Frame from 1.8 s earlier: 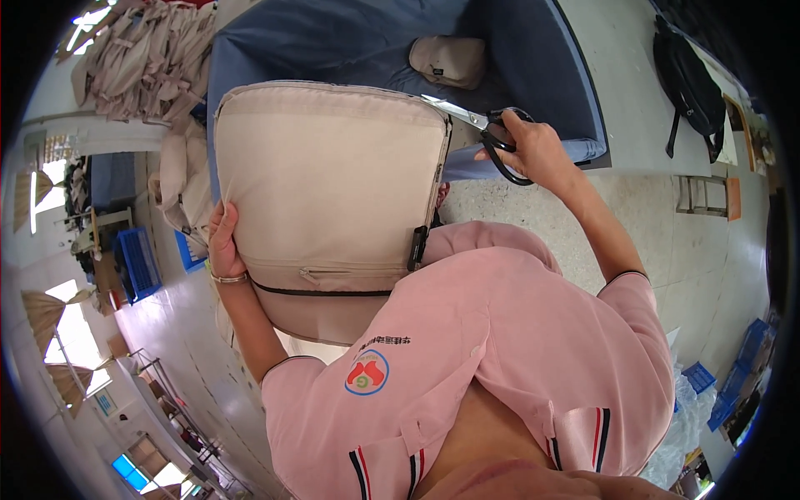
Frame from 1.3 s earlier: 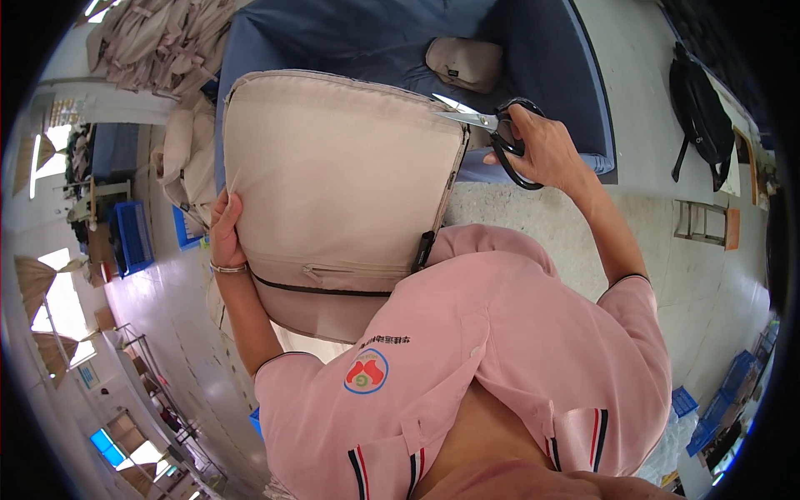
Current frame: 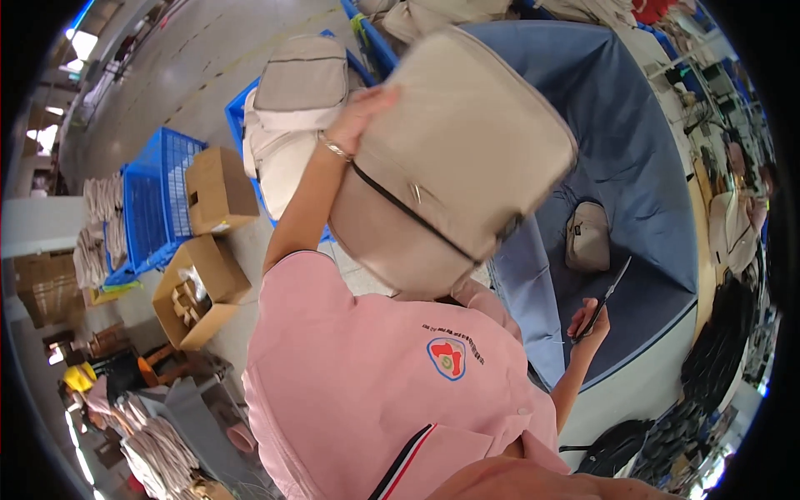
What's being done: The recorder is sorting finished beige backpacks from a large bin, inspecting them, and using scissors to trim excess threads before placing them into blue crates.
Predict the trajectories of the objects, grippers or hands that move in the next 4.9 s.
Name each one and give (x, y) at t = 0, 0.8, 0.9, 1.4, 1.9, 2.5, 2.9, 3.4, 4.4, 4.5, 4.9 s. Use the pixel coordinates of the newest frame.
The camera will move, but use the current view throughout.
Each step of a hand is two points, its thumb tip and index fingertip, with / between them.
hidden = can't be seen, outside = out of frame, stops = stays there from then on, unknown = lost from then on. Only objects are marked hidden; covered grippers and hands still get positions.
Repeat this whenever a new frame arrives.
black-handled scissors: (604, 301) (565, 264) (532, 227) (320, 62) (318, 58) (567, 241) (586, 350) (566, 373) (582, 358) (585, 362) (575, 418)
beige backpack with black zipper: (450, 162) (281, 183) (285, 178) (293, 178) (303, 182) (290, 163) (302, 152) stops
beige backpack with black zipper: (304, 81) (304, 81) (304, 81) (298, 65) (303, 57) (318, 59) stops
plain beige backpack: hidden hidden hidden hidden hidden (532, 256) (532, 256) (532, 256) (600, 254) (615, 252) (607, 330)
left hand: (394, 95)/(402, 97) (229, 175)/(237, 174) (229, 169)/(237, 171) (244, 171)/(253, 174) (265, 178)/(269, 180) (282, 162)/(270, 158) (528, 157)/(529, 154) (499, 235)/(491, 224) (590, 211)/(590, 212) (604, 200)/(605, 202) (587, 242)/(603, 246)
right hand: (592, 295)/(585, 300) (553, 261)/(549, 270) (515, 224)/(514, 230) (311, 76)/(332, 66) (313, 74)/(331, 60) (545, 237)/(555, 233) (578, 346)/(584, 358) (558, 367)/(566, 377) (575, 350)/(573, 360) (582, 353)/(577, 358) (577, 412)/(581, 399)

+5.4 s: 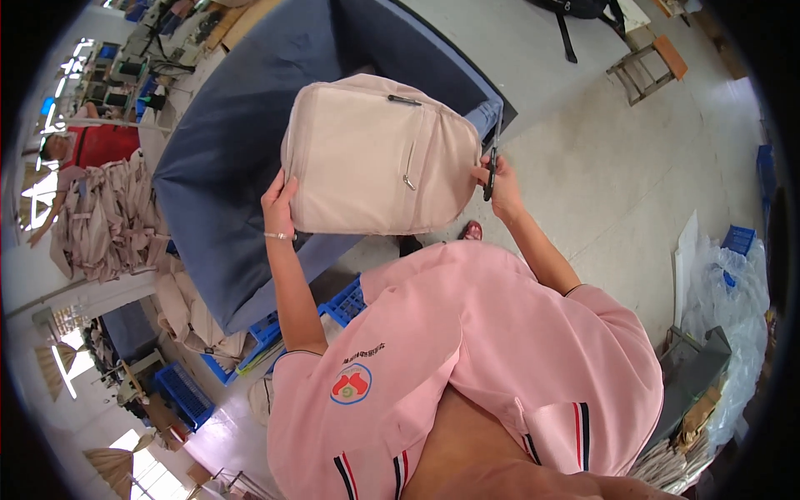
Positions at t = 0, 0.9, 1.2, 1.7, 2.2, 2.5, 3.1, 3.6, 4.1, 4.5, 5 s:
black-handled scissors: (494, 152) (477, 184) (471, 189) (393, 119) (274, 169) (331, 141) (482, 157) (418, 132) (416, 140) (417, 141) (406, 136)
plain beige backpack: (379, 156) (378, 177) (374, 180) (344, 212) (325, 238) (308, 224) (368, 193) (364, 191) stops
left hand: (294, 177)/(292, 164) (377, 235)/(373, 235) (369, 234)/(363, 236) (344, 269)/(343, 274) (313, 290)/(311, 289) (251, 252)/(249, 250) (341, 126)/(342, 126) (348, 129)/(348, 129) stops
right hand: (472, 166)/(482, 162) (459, 200)/(470, 197) (455, 206)/(465, 203) (390, 141)/(401, 129) (287, 174)/(285, 162) (338, 167)/(341, 153) (462, 167)/(474, 172) (423, 146)/(432, 122) (421, 152)/(432, 134) (419, 156)/(435, 138) (412, 151)/(425, 132)

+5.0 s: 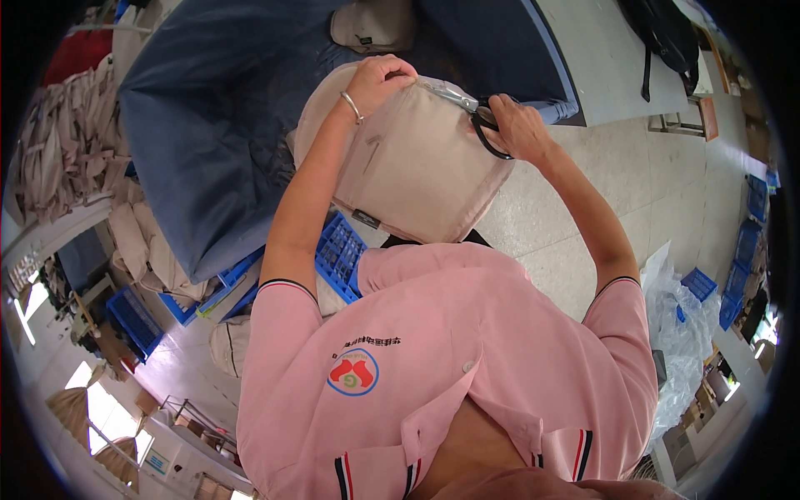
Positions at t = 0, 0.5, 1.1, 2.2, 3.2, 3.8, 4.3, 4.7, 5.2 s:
black-handled scissors: (474, 107) (471, 106) (480, 92) (494, 125) (430, 156) (435, 156) (434, 151) (417, 225) (440, 240)
plain beige backpack: (406, 155) (402, 155) (404, 150) (377, 158) (349, 225) (340, 209) (343, 193) (368, 220) (396, 227)
left hand: (410, 80)/(412, 77) (411, 78)/(411, 65) (357, 211)/(357, 211) (342, 202)/(338, 198) (315, 187)/(317, 184) (319, 181)/(320, 180) (317, 180)/(317, 175) (257, 194)/(271, 181) (395, 245)/(366, 209)
right hand: (476, 127)/(496, 112) (476, 122)/(494, 109) (473, 108)/(499, 100) (485, 135)/(497, 137) (452, 177)/(468, 140) (448, 190)/(471, 144) (444, 181)/(463, 154) (440, 223)/(437, 210) (453, 238)/(450, 231)

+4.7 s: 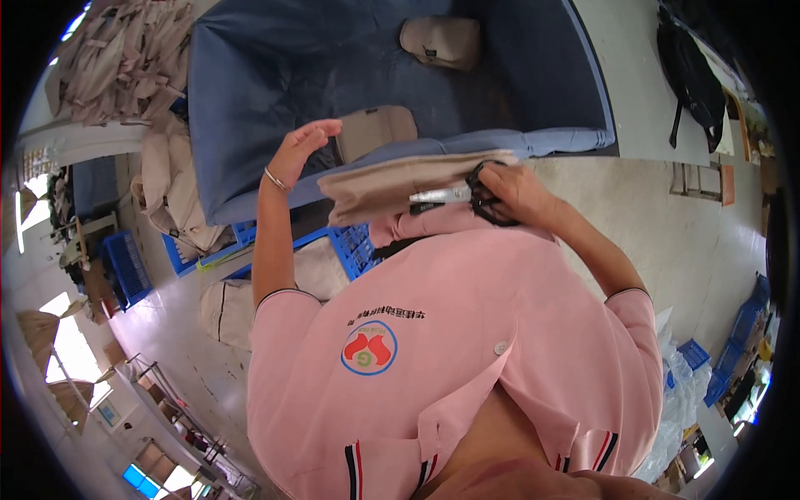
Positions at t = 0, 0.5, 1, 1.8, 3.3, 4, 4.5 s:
black-handled scissors: (468, 195) (485, 214) (390, 218) (507, 124) (570, 129) (537, 90) (583, 151)
plain beige backpack: (419, 185) (449, 193) (373, 260) (310, 299) hidden (314, 271) (314, 271)
plain beige backpack: (375, 132) (375, 132) (375, 132) (375, 132) (379, 140) (365, 30) (496, 112)
left hand: (322, 128)/(336, 124) (433, 223)/(416, 178) (359, 291)/(356, 290) (355, 292)/(323, 291) (358, 136)/(355, 131) (324, 56)/(320, 48) (514, 34)/(510, 25)
right hand: (488, 200)/(489, 183) (497, 215)/(498, 206) (410, 217)/(398, 210) (509, 145)/(525, 138) (560, 139)/(569, 134) (523, 99)/(535, 99) (563, 163)/(575, 162)

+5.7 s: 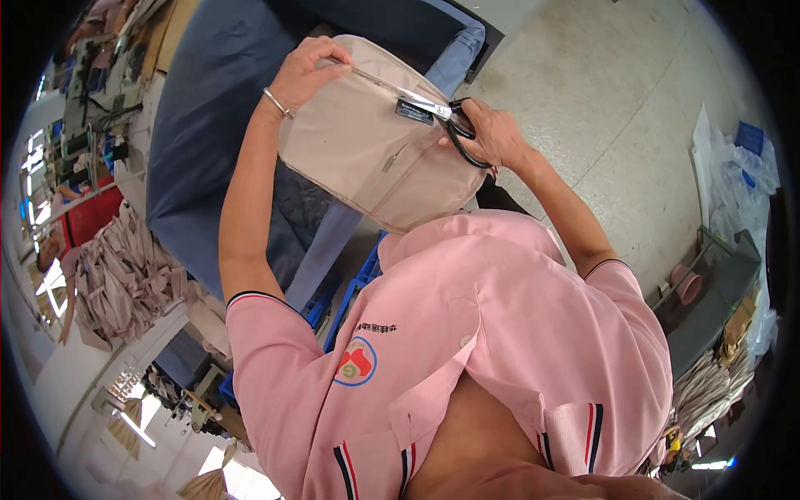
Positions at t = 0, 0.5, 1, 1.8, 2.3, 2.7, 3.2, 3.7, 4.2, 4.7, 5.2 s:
black-handled scissors: (448, 114) (446, 116) (438, 118) (420, 102) (417, 101) (420, 92) (419, 80) (437, 83) (368, 116) (386, 133) (336, 120)
plain beige backpack: (379, 137) (375, 140) (372, 145) (378, 147) (374, 153) (372, 141) (376, 142) (340, 175) (284, 251) (335, 199) (338, 195)
left hand: (346, 70)/(346, 66) (340, 77)/(341, 71) (338, 83)/(341, 77) (356, 69)/(356, 54) (356, 55)/(354, 42) (335, 179)/(316, 182) (369, 207)/(362, 211) (319, 225)/(315, 224) (224, 295)/(224, 289) (278, 160)/(277, 154) (305, 149)/(303, 146)
right hand: (444, 140)/(469, 119) (441, 141)/(464, 121) (434, 142)/(458, 122) (412, 128)/(440, 108) (408, 121)/(439, 109) (409, 111)/(442, 102) (408, 96)/(441, 92) (427, 91)/(442, 100) (361, 155)/(368, 125) (384, 148)/(396, 130) (340, 144)/(347, 130)

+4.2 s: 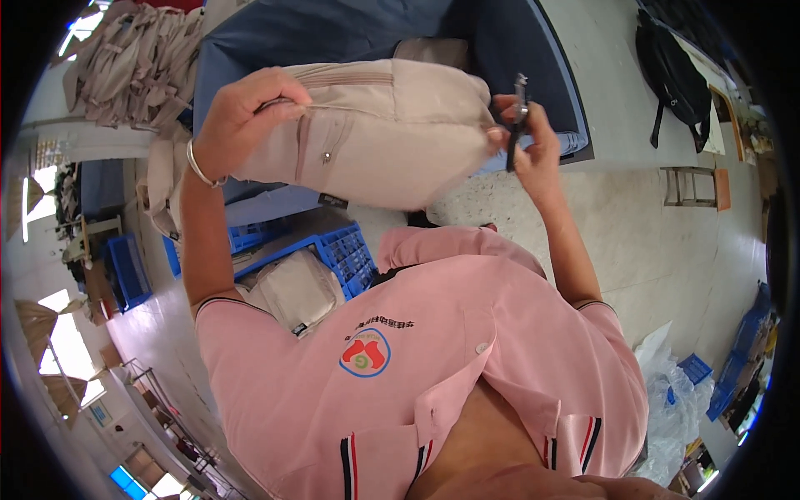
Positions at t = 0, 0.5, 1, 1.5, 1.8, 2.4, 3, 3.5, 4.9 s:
black-handled scissors: (519, 115) (478, 142) (455, 101) (471, 142) (465, 141) (465, 139) (494, 145) (538, 102) (542, 120)
plain beige backpack: (369, 134) (394, 150) (396, 149) (395, 147) (394, 146) (392, 148) (393, 145) (392, 69) (321, 164)
left hand: (295, 106)/(301, 102) (392, 82)/(393, 79) (415, 97)/(414, 93) (418, 97)/(414, 94) (416, 96)/(412, 94) (415, 97)/(413, 94) (319, 123)/(334, 124) (296, 74)/(298, 63) (279, 208)/(273, 207)
right hand: (490, 130)/(510, 120) (469, 149)/(486, 146) (442, 118)/(454, 115) (462, 158)/(491, 148) (462, 156)/(483, 148) (461, 153)/(483, 148) (478, 152)/(489, 167) (524, 96)/(519, 100) (529, 124)/(531, 125)

